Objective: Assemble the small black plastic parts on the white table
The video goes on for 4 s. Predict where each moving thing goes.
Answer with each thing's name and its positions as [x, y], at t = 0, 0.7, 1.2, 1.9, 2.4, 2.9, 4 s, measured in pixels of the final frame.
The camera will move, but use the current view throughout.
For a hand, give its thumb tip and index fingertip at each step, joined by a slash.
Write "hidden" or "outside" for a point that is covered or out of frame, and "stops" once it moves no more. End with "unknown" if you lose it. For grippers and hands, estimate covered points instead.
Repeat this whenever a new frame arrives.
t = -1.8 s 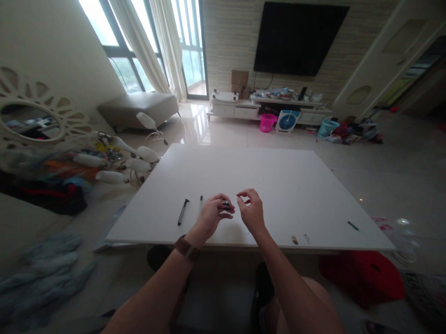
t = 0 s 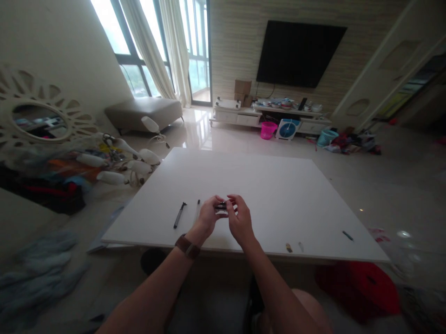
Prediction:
pair of black razor cartridges: [222, 206] [230, 208] [227, 205] [219, 201] [216, 194] [225, 199] [223, 194]
single black razor cartridge: [348, 236] [348, 236] [344, 235] [245, 198] [228, 192] [228, 205] [225, 201]
left hand: [220, 201]/[220, 202] [230, 206]/[231, 202] [226, 204]/[228, 200] [215, 199]/[219, 195] [214, 195]/[217, 192] [221, 197]/[225, 194] [226, 199]/[224, 190]
right hand: [229, 202]/[225, 197] [320, 223]/[317, 219] [344, 238]/[338, 235] [245, 196]/[247, 195] [232, 193]/[233, 194] [229, 207]/[228, 207] [234, 199]/[234, 190]

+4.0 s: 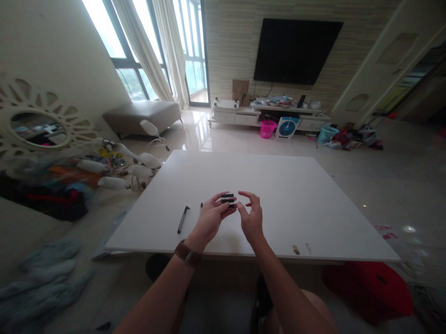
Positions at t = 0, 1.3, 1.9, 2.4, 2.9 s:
pair of black razor cartridges: [228, 198] [231, 200] [230, 205] [225, 210] [191, 226]
left hand: [231, 203]/[229, 193] [233, 206]/[229, 199] [230, 209]/[231, 203] [227, 213]/[228, 205] [224, 222]/[226, 211]
right hand: [240, 203]/[240, 193] [237, 206]/[237, 198] [228, 214]/[230, 199] [227, 216]/[228, 199] [185, 231]/[193, 218]

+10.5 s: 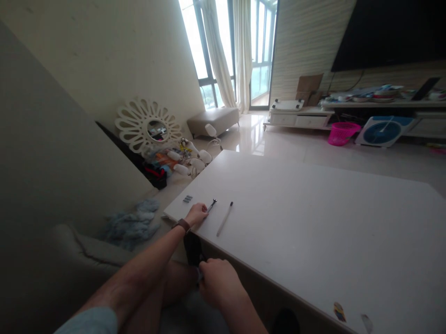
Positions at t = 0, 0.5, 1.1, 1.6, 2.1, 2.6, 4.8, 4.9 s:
pair of black razor cartridges: [187, 199] [187, 199] [187, 199] [187, 199] [189, 200] [188, 198] [259, 227] [265, 222]
black and silver razor handle: [210, 206] [199, 205] stops
pale pen-like stick with black tip: [225, 219] [225, 219] [225, 219] [210, 208] [206, 211] stops
left hand: [206, 214]/[207, 211] [194, 211]/[194, 208] [221, 216]/[218, 212] [208, 217]/[208, 215] [190, 206]/[190, 201] [191, 194]/[190, 197] [248, 290]/[245, 268] [254, 237]/[250, 225]
right hand: [205, 280]/[202, 277] [205, 280]/[202, 279] [206, 278]/[204, 275] [207, 278]/[203, 276] [208, 278]/[204, 277] [210, 275]/[207, 274] [264, 226]/[266, 221] [271, 221]/[273, 218]

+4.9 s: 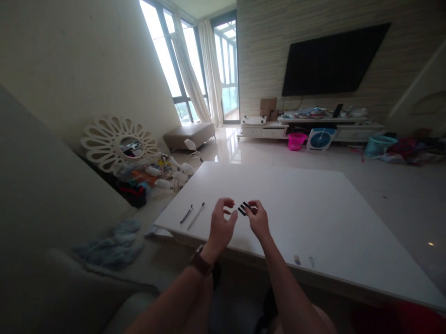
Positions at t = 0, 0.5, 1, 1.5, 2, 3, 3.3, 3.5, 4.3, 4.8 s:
pair of black razor cartridges: [242, 210] [250, 202] [246, 204] [241, 220] [240, 217] [176, 202] [171, 209] [174, 209] stops
single black razor cartridge: hidden hidden hidden hidden hidden [233, 212] [232, 211] [231, 210] [238, 206] [258, 206]
black and silver razor handle: [187, 214] [187, 214] [187, 214] [187, 214] [187, 214] [187, 214] [187, 214] [187, 214] [200, 201] [243, 214]
left hand: [234, 212]/[232, 207] [250, 199]/[255, 204] [247, 200]/[252, 205] [245, 211]/[248, 218] [243, 209]/[245, 217] [184, 202]/[180, 201] [174, 206]/[174, 208] [178, 206]/[176, 208] [203, 206]/[201, 203] [246, 202]/[247, 204]
right hand: [246, 207]/[247, 205] [254, 201]/[253, 200] [252, 204]/[250, 201] [245, 214]/[245, 213] [244, 212]/[245, 213] [233, 213]/[235, 218] [233, 211]/[235, 215] [233, 211]/[234, 215] [238, 207]/[241, 210] [258, 205]/[261, 205]

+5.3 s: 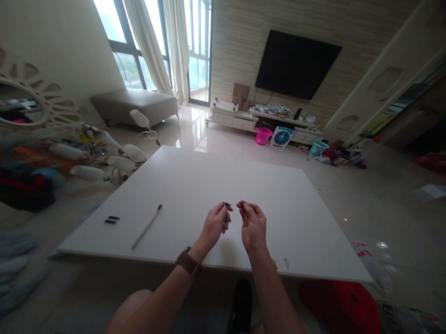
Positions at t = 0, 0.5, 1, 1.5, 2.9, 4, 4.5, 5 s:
single black razor cartridge: [240, 204] [229, 209] [228, 208] [236, 209] [225, 213] [230, 215] stops
black and silver razor handle: [225, 216] [216, 225] [215, 221] [224, 219] [216, 220] [226, 221] stops
left hand: [229, 204]/[232, 211] [220, 214]/[224, 219] [220, 212]/[223, 215] [226, 214]/[229, 218] [229, 218]/[226, 219] [225, 217]/[227, 230] stops
right hand: [245, 206]/[247, 206] [228, 213]/[234, 211] [227, 211]/[232, 207] [236, 212]/[240, 208] [227, 214]/[226, 214] [233, 214]/[231, 212] [233, 213]/[233, 211] [232, 216]/[233, 208]

